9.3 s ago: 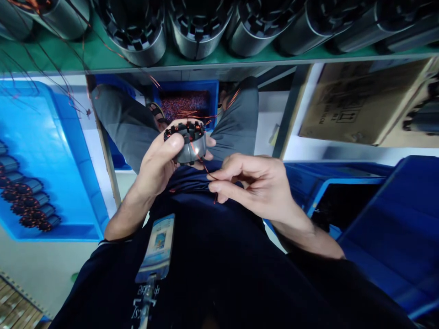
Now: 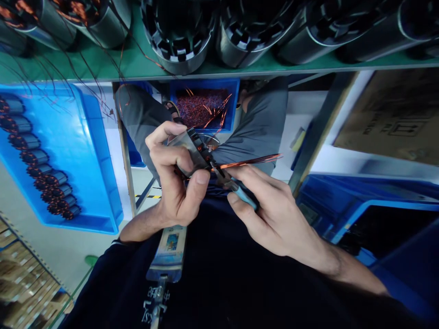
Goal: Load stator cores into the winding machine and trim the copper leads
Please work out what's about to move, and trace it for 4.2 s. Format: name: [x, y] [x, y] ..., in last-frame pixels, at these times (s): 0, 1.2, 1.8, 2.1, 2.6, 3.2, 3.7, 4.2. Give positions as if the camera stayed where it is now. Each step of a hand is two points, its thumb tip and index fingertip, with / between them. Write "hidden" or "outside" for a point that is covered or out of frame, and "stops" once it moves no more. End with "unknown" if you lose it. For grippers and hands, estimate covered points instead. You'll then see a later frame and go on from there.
copper-wound stator core: [190, 152] [181, 123] [211, 167] [210, 166] [208, 165] [200, 158] [204, 163] [200, 162]
blue-handled wire cutters: [235, 186] [204, 114] [252, 176] [246, 182] [244, 185] [238, 166] [238, 178] [234, 163]
left hand: [204, 171]/[189, 167] [193, 122]/[183, 120] [195, 172]/[215, 144] unknown
right hand: [226, 195]/[204, 172] [197, 113]/[195, 125] [220, 184]/[214, 168] [241, 182]/[219, 159] [240, 183]/[218, 168] [234, 169]/[215, 142] [230, 173]/[211, 154] [228, 166]/[213, 141]

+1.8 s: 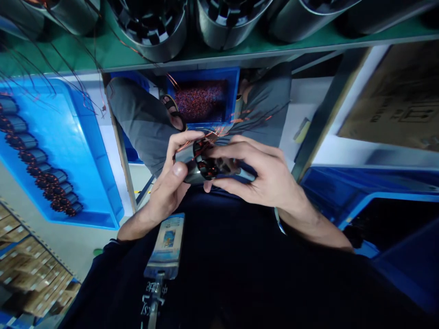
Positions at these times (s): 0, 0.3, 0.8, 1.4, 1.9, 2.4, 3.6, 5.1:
copper-wound stator core: [197, 162] [195, 161] [193, 160] [185, 153] [190, 158] [186, 157] [187, 154] [29, 171]
blue-handled wire cutters: [241, 170] [236, 177] [235, 179] [231, 160] [230, 172] [226, 157] [224, 152] [202, 167]
right hand: [210, 180]/[203, 163] [234, 177]/[208, 153] [233, 178]/[208, 162] [227, 163]/[205, 136] [222, 168]/[200, 148] [221, 160]/[204, 134] [200, 163]/[193, 144] [184, 180]/[185, 166]

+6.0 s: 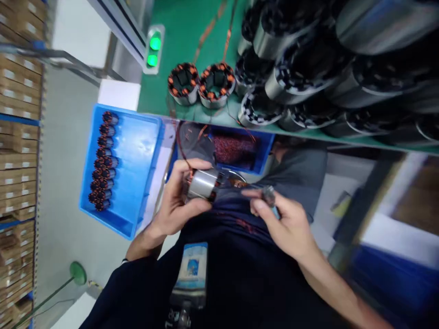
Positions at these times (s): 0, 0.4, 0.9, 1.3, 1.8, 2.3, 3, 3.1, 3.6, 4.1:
copper-wound stator core: [203, 185] [240, 209] [247, 182] [243, 182] [238, 181] [241, 184] [220, 164] [220, 162] [238, 182] [253, 200]
blue-handled wire cutters: [270, 201] [311, 218] [305, 205] [278, 223] [272, 218] [272, 213] [239, 171] [237, 168] [262, 183] [279, 227]
left hand: [202, 199]/[197, 160] [259, 233]/[263, 201] [251, 193]/[240, 188] unknown
right hand: [250, 200]/[240, 195] [253, 200]/[256, 207] [259, 193]/[264, 194] [272, 230]/[253, 203] [266, 224]/[247, 195] [263, 215]/[248, 201] [234, 160]/[236, 179] [235, 158]/[235, 177] [243, 198]/[244, 191] [259, 211]/[251, 212]

